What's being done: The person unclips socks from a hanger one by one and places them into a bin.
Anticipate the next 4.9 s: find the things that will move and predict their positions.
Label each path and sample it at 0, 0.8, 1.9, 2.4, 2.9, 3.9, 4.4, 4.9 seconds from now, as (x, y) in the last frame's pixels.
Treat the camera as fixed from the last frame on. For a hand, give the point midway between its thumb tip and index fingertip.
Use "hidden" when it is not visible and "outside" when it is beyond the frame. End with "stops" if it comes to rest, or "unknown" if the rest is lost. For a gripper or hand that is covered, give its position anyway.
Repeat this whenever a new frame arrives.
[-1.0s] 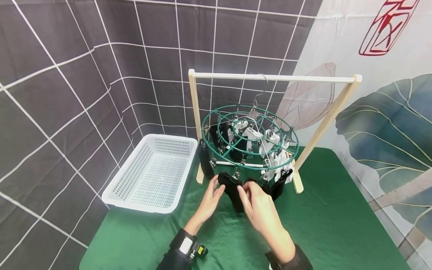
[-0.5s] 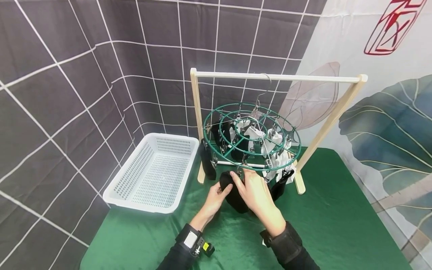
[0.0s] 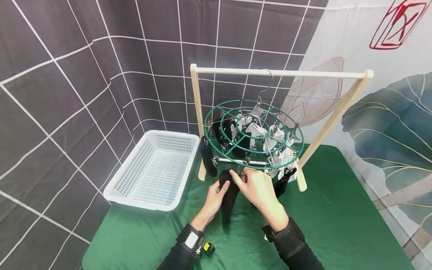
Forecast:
black sock: (229, 195) (227, 194) (175, 161) (168, 172) (167, 171) (163, 170) stops
left hand: (233, 182) (230, 181) (180, 144) (176, 156) unknown

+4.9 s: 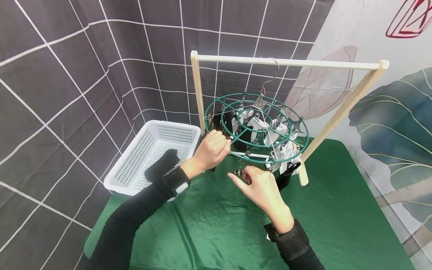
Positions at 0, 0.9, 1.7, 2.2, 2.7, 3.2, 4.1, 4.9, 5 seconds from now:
black sock: hidden (248, 188) (242, 191) (238, 185) (236, 187) (231, 183) (233, 187) (228, 179) (226, 176)
left hand: (228, 145) (221, 141) (240, 154) (230, 147) (224, 140) (216, 163) (238, 177) (231, 172) (229, 170)
right hand: (242, 180) (260, 178) (256, 181) (253, 177) (248, 176) (246, 174) (250, 170) stops

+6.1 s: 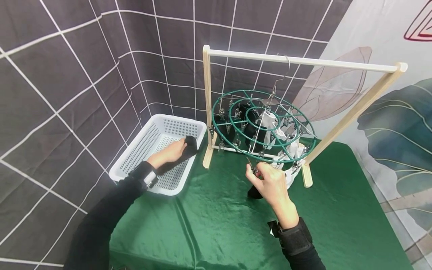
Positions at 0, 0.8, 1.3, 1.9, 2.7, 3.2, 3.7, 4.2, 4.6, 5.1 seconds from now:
black sock: (183, 154) (175, 156) (175, 158) (173, 157) (169, 158) stops
black sock: (254, 193) (254, 193) (254, 193) (254, 193) (254, 193) (254, 193) (254, 193) (254, 193) (254, 193) (263, 193)
left hand: (189, 143) (180, 146) (178, 152) (177, 150) (204, 153) (225, 148) (247, 146) (241, 146) (238, 140) (235, 138)
right hand: (258, 173) (258, 173) (258, 174) (258, 174) (257, 175) (255, 177) (256, 177) (261, 181) (279, 175) (270, 179)

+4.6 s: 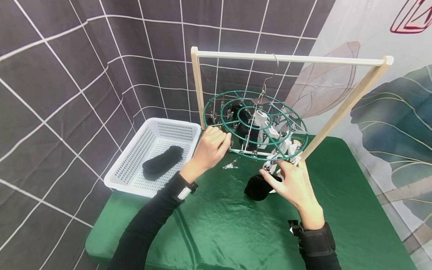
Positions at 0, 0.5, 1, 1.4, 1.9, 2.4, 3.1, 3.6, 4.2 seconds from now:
black sock: (258, 187) (257, 192) (241, 189) (238, 190) (229, 187) (228, 189) (230, 183) (196, 165) (169, 161)
left hand: (230, 140) (228, 139) (236, 146) (226, 140) (214, 138) (230, 177) (234, 178) (203, 157) (175, 148)
right hand: (273, 174) (264, 178) (255, 179) (250, 180) (245, 176) (246, 174) (253, 173) (256, 176) (256, 177)

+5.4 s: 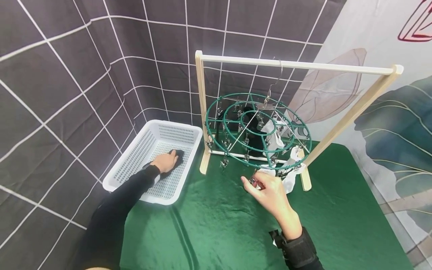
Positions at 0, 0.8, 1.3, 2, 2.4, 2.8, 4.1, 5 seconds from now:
black sock: (172, 164) (159, 169) stops
white sock: (290, 180) (290, 180) (290, 180) (290, 180) (255, 206) (245, 203) (237, 199) (230, 205)
left hand: (177, 154) (196, 134) (241, 154) (231, 150) (241, 156) (241, 156) (217, 170) (236, 186)
right hand: (254, 186) (250, 187) (249, 186) (269, 179) (257, 182) (256, 186) (251, 183) (254, 181)

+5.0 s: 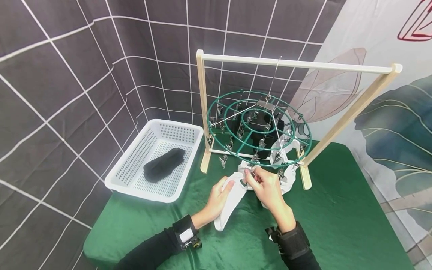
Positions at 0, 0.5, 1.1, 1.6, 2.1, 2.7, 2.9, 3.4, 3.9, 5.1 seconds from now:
white sock: (231, 200) (226, 199) (182, 170) (168, 164) stops
left hand: (237, 184) (231, 180) (193, 148) (173, 149) (172, 154) (181, 141) (195, 130) (239, 149) (236, 151) (223, 162)
right hand: (255, 179) (257, 178) (258, 180) (258, 180) (259, 180) (258, 180) (258, 180) (258, 181) (267, 172) (256, 168)

